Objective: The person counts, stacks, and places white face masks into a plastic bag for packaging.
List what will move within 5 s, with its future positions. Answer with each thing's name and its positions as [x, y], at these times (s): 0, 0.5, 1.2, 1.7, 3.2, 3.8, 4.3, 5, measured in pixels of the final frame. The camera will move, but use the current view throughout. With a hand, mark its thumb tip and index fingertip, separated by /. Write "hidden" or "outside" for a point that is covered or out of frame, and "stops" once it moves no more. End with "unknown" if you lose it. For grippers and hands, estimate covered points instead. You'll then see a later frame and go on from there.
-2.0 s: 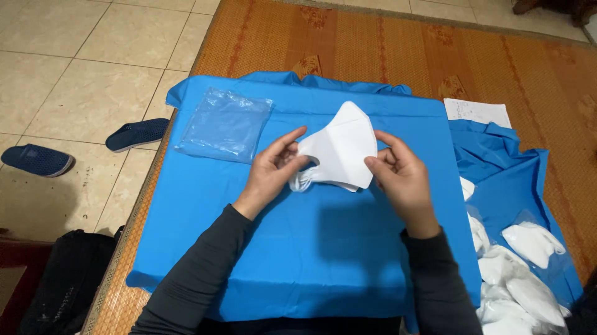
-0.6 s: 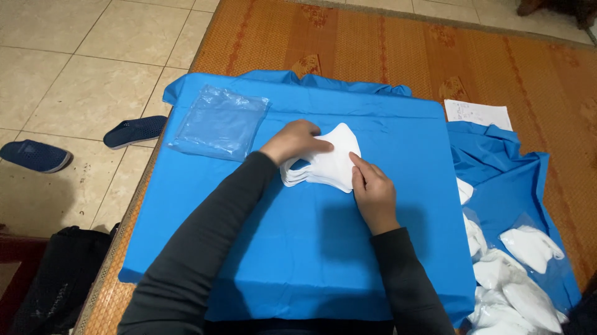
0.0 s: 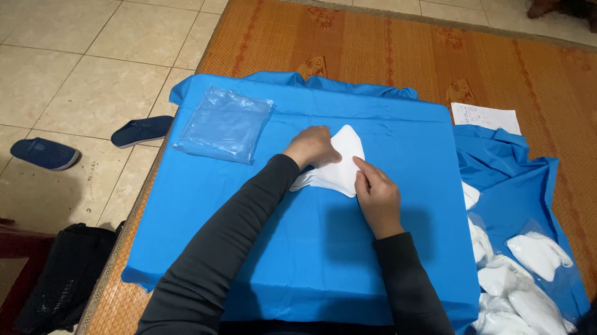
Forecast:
stack of white face masks: [336, 165] [337, 165] [324, 206] [318, 213] [316, 216] [316, 219] [312, 223] [310, 222]
left hand: [336, 162]/[324, 146] [337, 162]/[325, 148] [321, 224]/[324, 183] [318, 230]/[314, 200] [317, 229]/[317, 205] [319, 231]/[317, 207] [315, 236]/[311, 208] [277, 238]/[272, 201]
right hand: [359, 173]/[356, 158] [359, 175]/[359, 156] [333, 225]/[347, 186] [324, 233]/[347, 192] [328, 242]/[346, 198] [341, 243]/[371, 200] [333, 245]/[354, 187] [334, 222]/[329, 209]

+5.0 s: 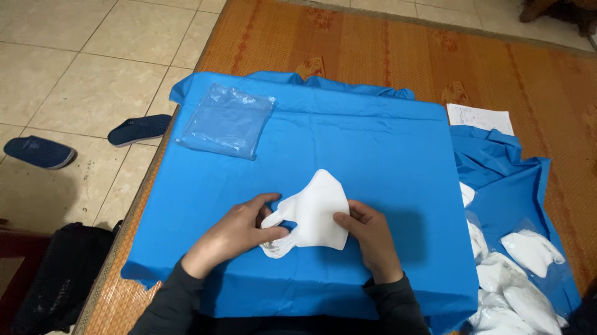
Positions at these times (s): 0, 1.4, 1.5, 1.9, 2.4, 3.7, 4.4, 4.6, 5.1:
stack of white face masks: [314, 214] [301, 220] [304, 214] [305, 210] [304, 208] [303, 194] [303, 185] [307, 178] [312, 151]
clear plastic bag: [227, 121] [314, 150] [315, 151] [319, 154] [319, 150] [315, 155] [316, 154] [313, 152] [309, 154]
left hand: [283, 230]/[278, 194] [286, 164]/[286, 150] [289, 170]/[288, 152] [298, 162]/[289, 153] [301, 158]/[279, 132] [298, 173]/[278, 151] [283, 178]/[278, 156] [283, 181]/[280, 155] [284, 184]/[293, 156]
right hand: [338, 214]/[333, 202] [324, 217]/[320, 206] [326, 207]/[320, 198] [324, 208]/[326, 176] [323, 207]/[311, 192] [325, 216]/[312, 178] [321, 208]/[308, 177] [333, 195]/[316, 168] [317, 170]/[298, 136]

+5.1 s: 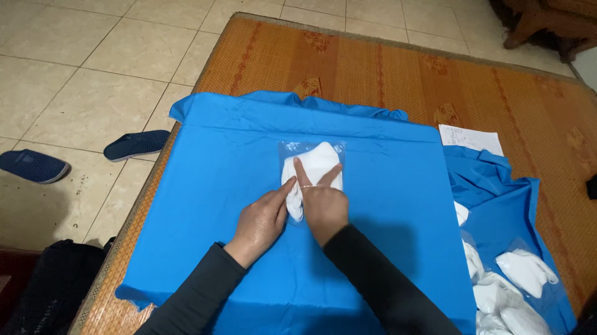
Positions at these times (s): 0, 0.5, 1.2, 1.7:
stack of white face masks: [312, 171] [305, 161] [307, 166] [311, 170]
left hand: [285, 204]/[294, 176] [280, 202]/[285, 172] [280, 201]/[283, 175] [283, 199]/[287, 190]
right hand: [317, 190]/[298, 156] [309, 188]/[311, 154] [314, 210]/[316, 183] [316, 240]/[325, 219]

